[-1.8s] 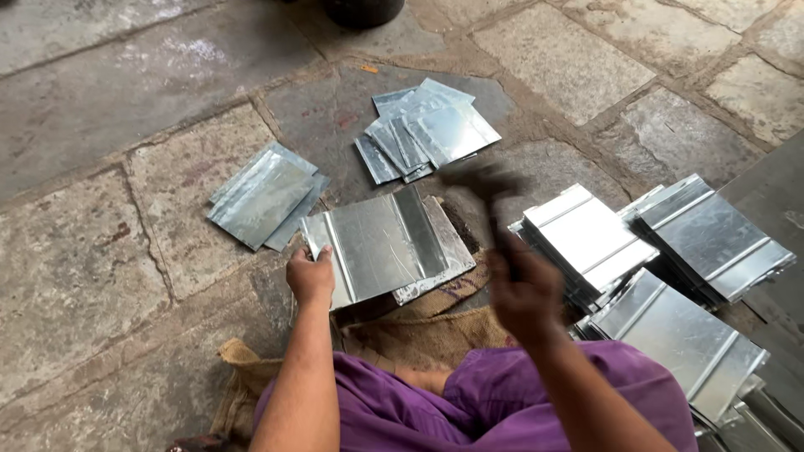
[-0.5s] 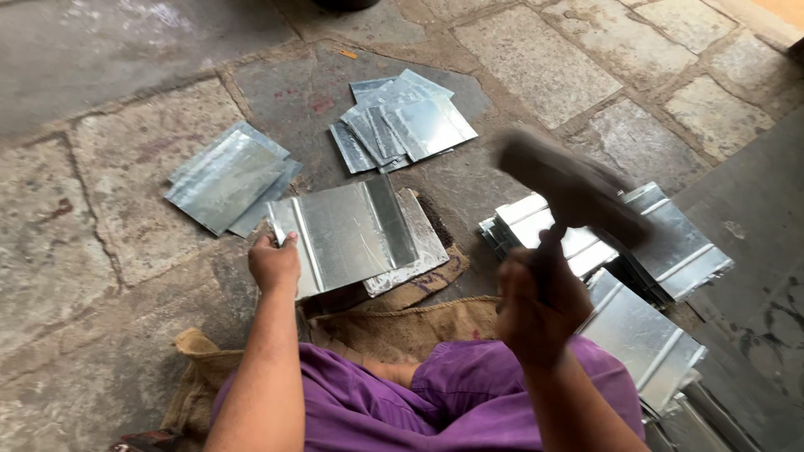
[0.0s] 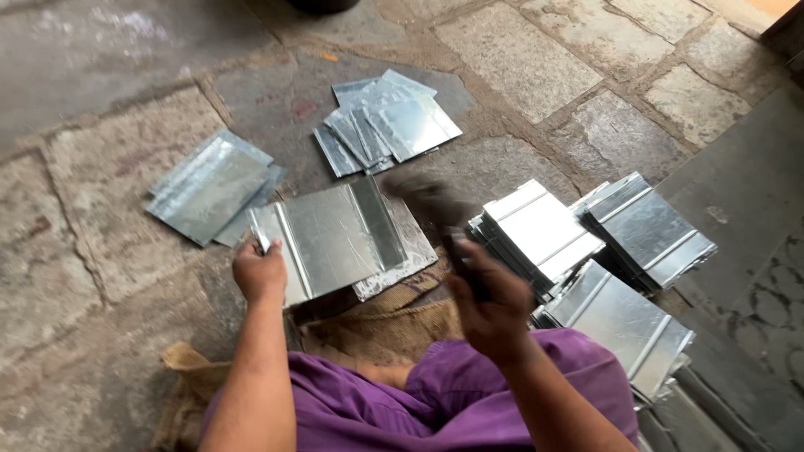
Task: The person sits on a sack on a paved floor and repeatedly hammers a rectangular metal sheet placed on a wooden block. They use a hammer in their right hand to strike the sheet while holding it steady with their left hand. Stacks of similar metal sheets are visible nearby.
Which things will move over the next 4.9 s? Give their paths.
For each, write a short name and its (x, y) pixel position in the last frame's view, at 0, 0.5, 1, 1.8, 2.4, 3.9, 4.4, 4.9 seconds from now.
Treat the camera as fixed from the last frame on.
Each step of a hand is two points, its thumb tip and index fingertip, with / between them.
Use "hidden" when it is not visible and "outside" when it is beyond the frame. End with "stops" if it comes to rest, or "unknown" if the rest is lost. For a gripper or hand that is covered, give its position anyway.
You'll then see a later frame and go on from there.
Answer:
ball-peen hammer: (446, 229) (418, 254) (415, 269) (419, 272) (407, 224) (470, 240) (437, 262) (467, 222)
ridged rectangular metal sheet: (329, 241) (326, 239) (326, 240) (336, 251) (342, 270) (354, 241) (349, 246) (354, 267)
left hand: (276, 242)/(271, 249) (276, 241)/(271, 248) (275, 242)/(273, 248) (287, 248)/(262, 231) (294, 256)/(270, 237) (280, 255)/(273, 259) (283, 258)/(272, 251) (304, 247)/(274, 241)
right hand: (456, 283)/(465, 254) (434, 289)/(434, 265) (427, 302)/(427, 287) (435, 305)/(436, 285) (418, 253)/(418, 244) (470, 267)/(466, 260) (441, 293)/(449, 275) (475, 268)/(480, 236)

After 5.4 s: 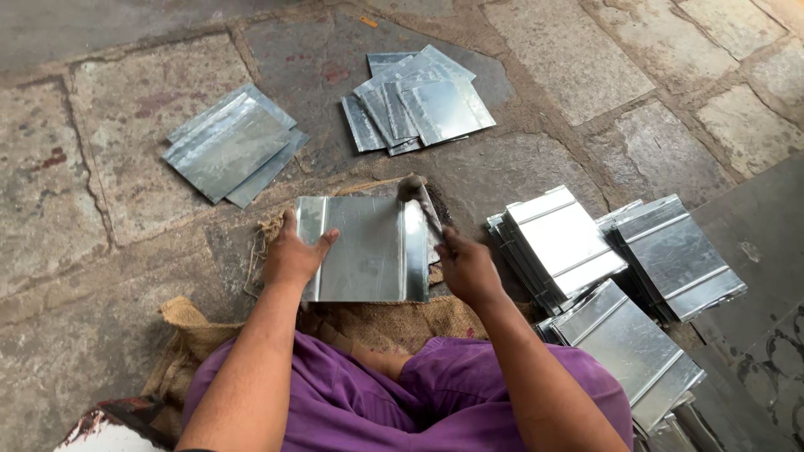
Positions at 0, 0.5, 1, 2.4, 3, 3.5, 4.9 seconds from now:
ball-peen hammer: (427, 211) (441, 208) (487, 212) (505, 175) (548, 175) (498, 172) (623, 229)
right hand: (435, 242)/(435, 228) (442, 234)/(438, 227) (469, 239)/(476, 220) (492, 232)/(500, 207) (519, 242)/(514, 240) (486, 234)/(489, 222) (533, 256)/(527, 248)

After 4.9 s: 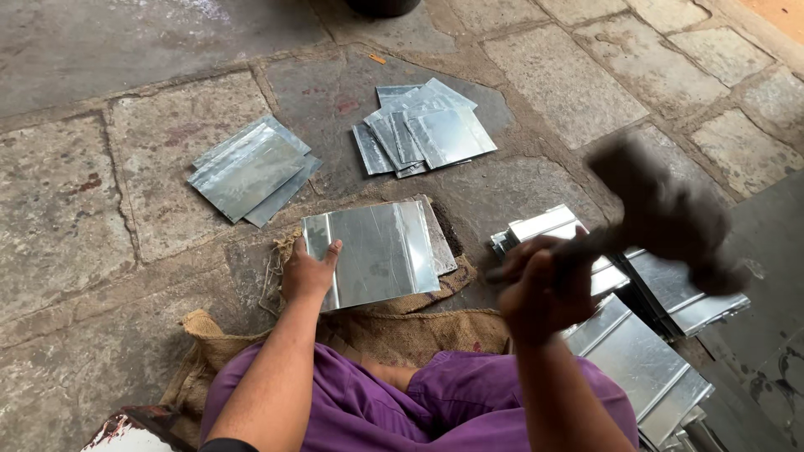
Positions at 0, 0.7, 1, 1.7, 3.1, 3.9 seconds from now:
ball-peen hammer: (618, 235) (463, 242) (541, 188) (609, 242) (449, 229) (596, 223)
left hand: (341, 243)/(298, 238) (339, 244)/(294, 235) (334, 241)/(292, 231) (330, 239)/(291, 235) (324, 234)/(297, 239) (324, 238)/(298, 248)
right hand: (533, 262)/(527, 254) (459, 266)/(460, 254) (512, 256)/(519, 235) (521, 269)/(527, 252) (451, 265)/(454, 250) (533, 274)/(542, 251)

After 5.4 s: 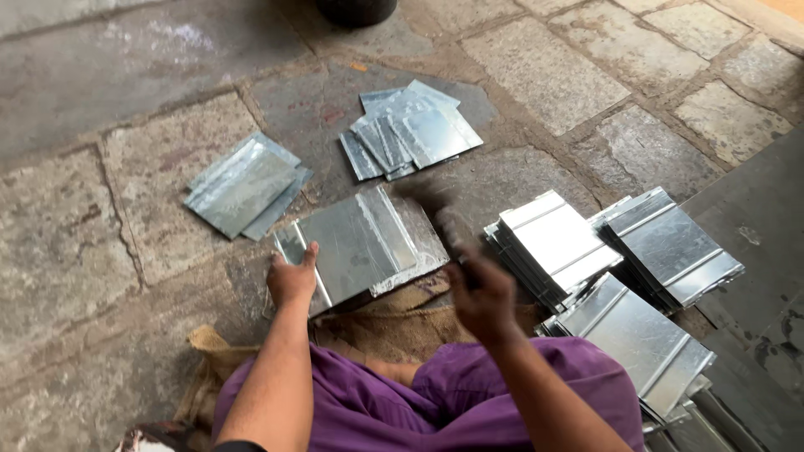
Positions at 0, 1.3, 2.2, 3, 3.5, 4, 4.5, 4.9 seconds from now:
ball-peen hammer: (443, 226) (504, 243) (465, 228) (481, 260) (424, 279) (427, 275) (418, 267) (415, 260)
left hand: (318, 244)/(283, 257) (317, 244)/(290, 264) (311, 244)/(286, 261) (314, 245)/(280, 260) (313, 244)/(282, 259) (315, 243)/(270, 243) (322, 245)/(280, 244) (323, 248)/(280, 246)
right hand: (450, 270)/(453, 252) (476, 282)/(483, 264) (467, 281)/(461, 265) (460, 295)/(460, 280) (435, 306)/(437, 287) (442, 303)/(445, 284) (440, 290)/(436, 278) (433, 288)/(432, 276)

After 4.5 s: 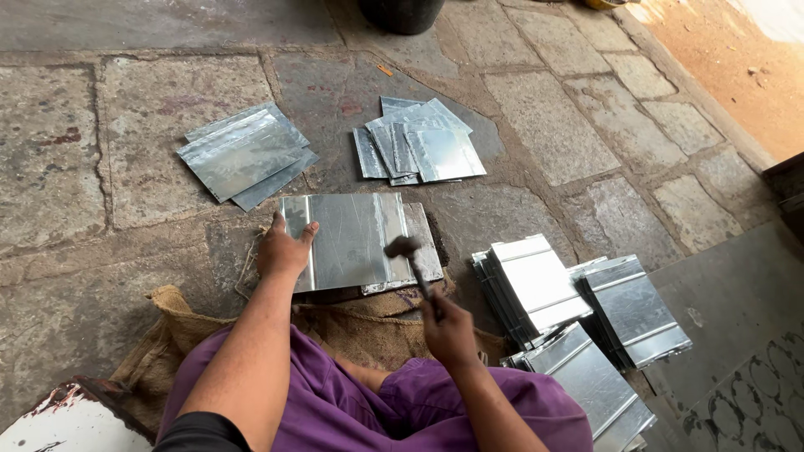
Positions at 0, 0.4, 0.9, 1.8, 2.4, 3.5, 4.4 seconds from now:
ball-peen hammer: (416, 270) (413, 263) (416, 254) (427, 239) (433, 262) (427, 254) (441, 264)
left hand: (319, 225)/(273, 214) (319, 229)/(273, 216) (317, 230)/(274, 217) (312, 229)/(271, 212) (298, 225)/(272, 224) (300, 219)/(270, 221) (284, 210)/(283, 218)
right hand: (432, 297)/(430, 284) (425, 293)/(426, 281) (422, 284)/(427, 272) (432, 270)/(436, 252) (438, 296)/(445, 279) (430, 282)/(434, 275) (443, 291)/(445, 291)

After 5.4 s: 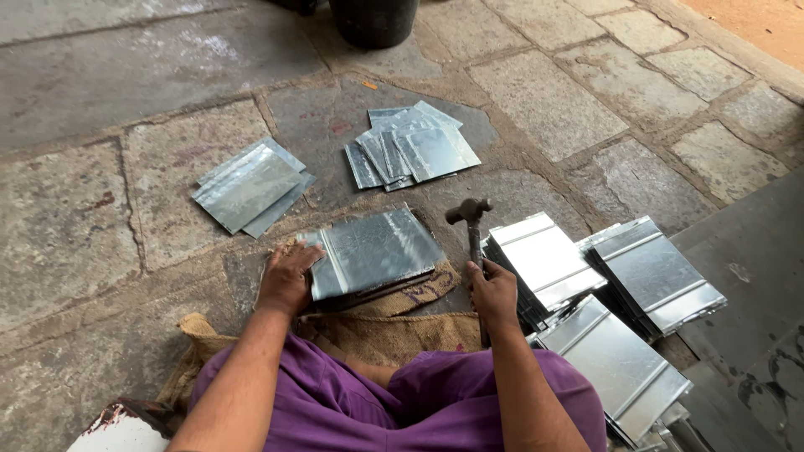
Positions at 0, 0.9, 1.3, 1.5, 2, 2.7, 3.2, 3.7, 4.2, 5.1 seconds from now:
ball-peen hammer: (475, 241) (480, 242) (453, 251) (447, 250) (423, 263) (532, 201) (427, 243) (415, 244) (581, 224) (417, 253)
ridged rectangular metal sheet: (372, 252) (359, 241) (359, 244) (351, 234) (353, 233) (336, 260) stops
left hand: (295, 268)/(327, 244) (342, 259)/(336, 265) (331, 251)/(325, 264) (347, 276)/(341, 298) (320, 239)/(293, 238) (309, 244)/(270, 237) (308, 238)/(272, 230) (309, 242)/(274, 235) (308, 239)/(275, 236) (299, 237)/(278, 236)
right hand: (470, 263)/(468, 264) (471, 267)/(469, 266) (449, 278)/(449, 277) (445, 278)/(446, 275) (431, 292)/(437, 287) (496, 265)/(498, 255) (433, 278)/(437, 263) (416, 268)/(419, 262) (489, 252)/(491, 237) (428, 278)/(433, 269)

